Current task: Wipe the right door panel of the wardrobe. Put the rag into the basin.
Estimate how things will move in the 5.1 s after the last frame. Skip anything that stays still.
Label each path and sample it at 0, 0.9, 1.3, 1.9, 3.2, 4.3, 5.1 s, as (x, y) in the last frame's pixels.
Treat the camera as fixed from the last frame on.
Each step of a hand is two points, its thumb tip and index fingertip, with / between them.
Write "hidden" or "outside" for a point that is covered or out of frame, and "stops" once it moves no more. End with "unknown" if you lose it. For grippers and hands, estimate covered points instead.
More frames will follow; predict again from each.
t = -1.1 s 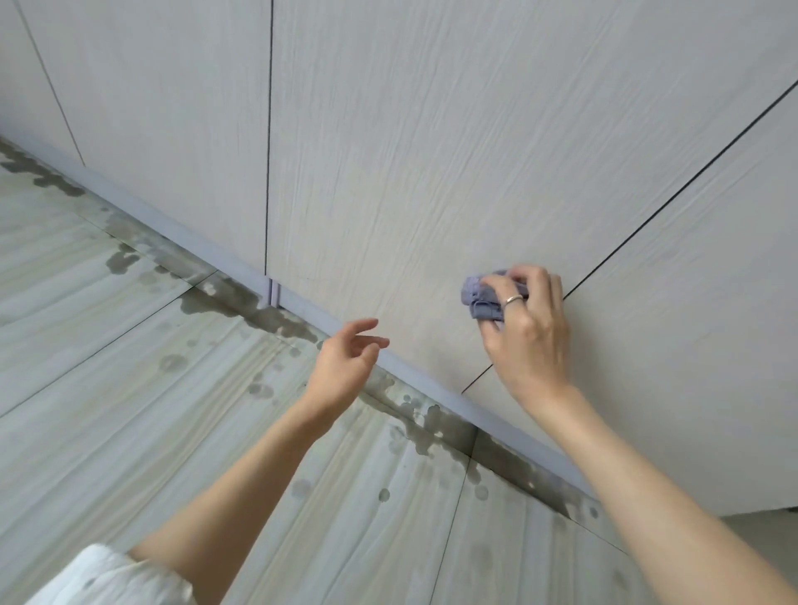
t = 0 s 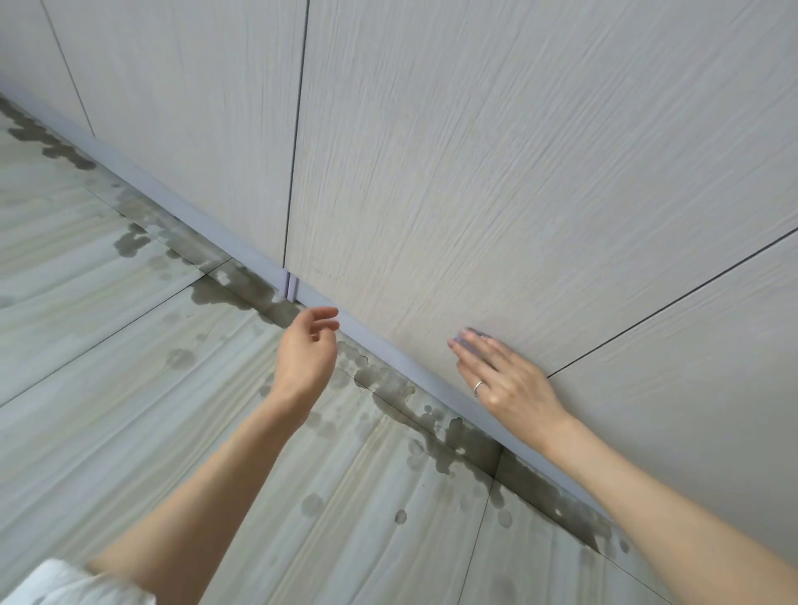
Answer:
purple rag: (471, 343) (370, 299) (327, 247) (304, 279) (477, 390) hidden hidden
left hand: (320, 328)/(337, 307) (277, 235)/(288, 175) (272, 245)/(292, 182) (249, 241)/(279, 178) (350, 327)/(372, 295) unknown
right hand: (478, 356)/(464, 358) (375, 327)/(371, 325) (325, 280)/(325, 281) (310, 303)/(309, 312) (500, 458)/(500, 450) unknown

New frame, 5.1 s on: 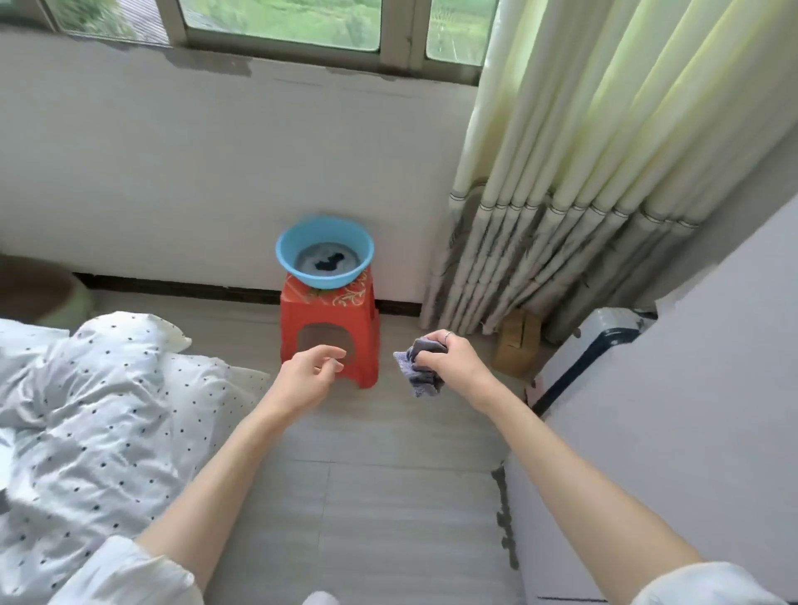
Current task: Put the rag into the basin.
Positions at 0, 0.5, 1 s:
purple rag: (421, 367) (336, 247) (329, 253)
left hand: (332, 360)/(349, 355) (270, 240)/(276, 235) (306, 259)/(304, 251)
right hand: (416, 360)/(414, 349) (335, 241)/(340, 237) (336, 249)/(339, 249)

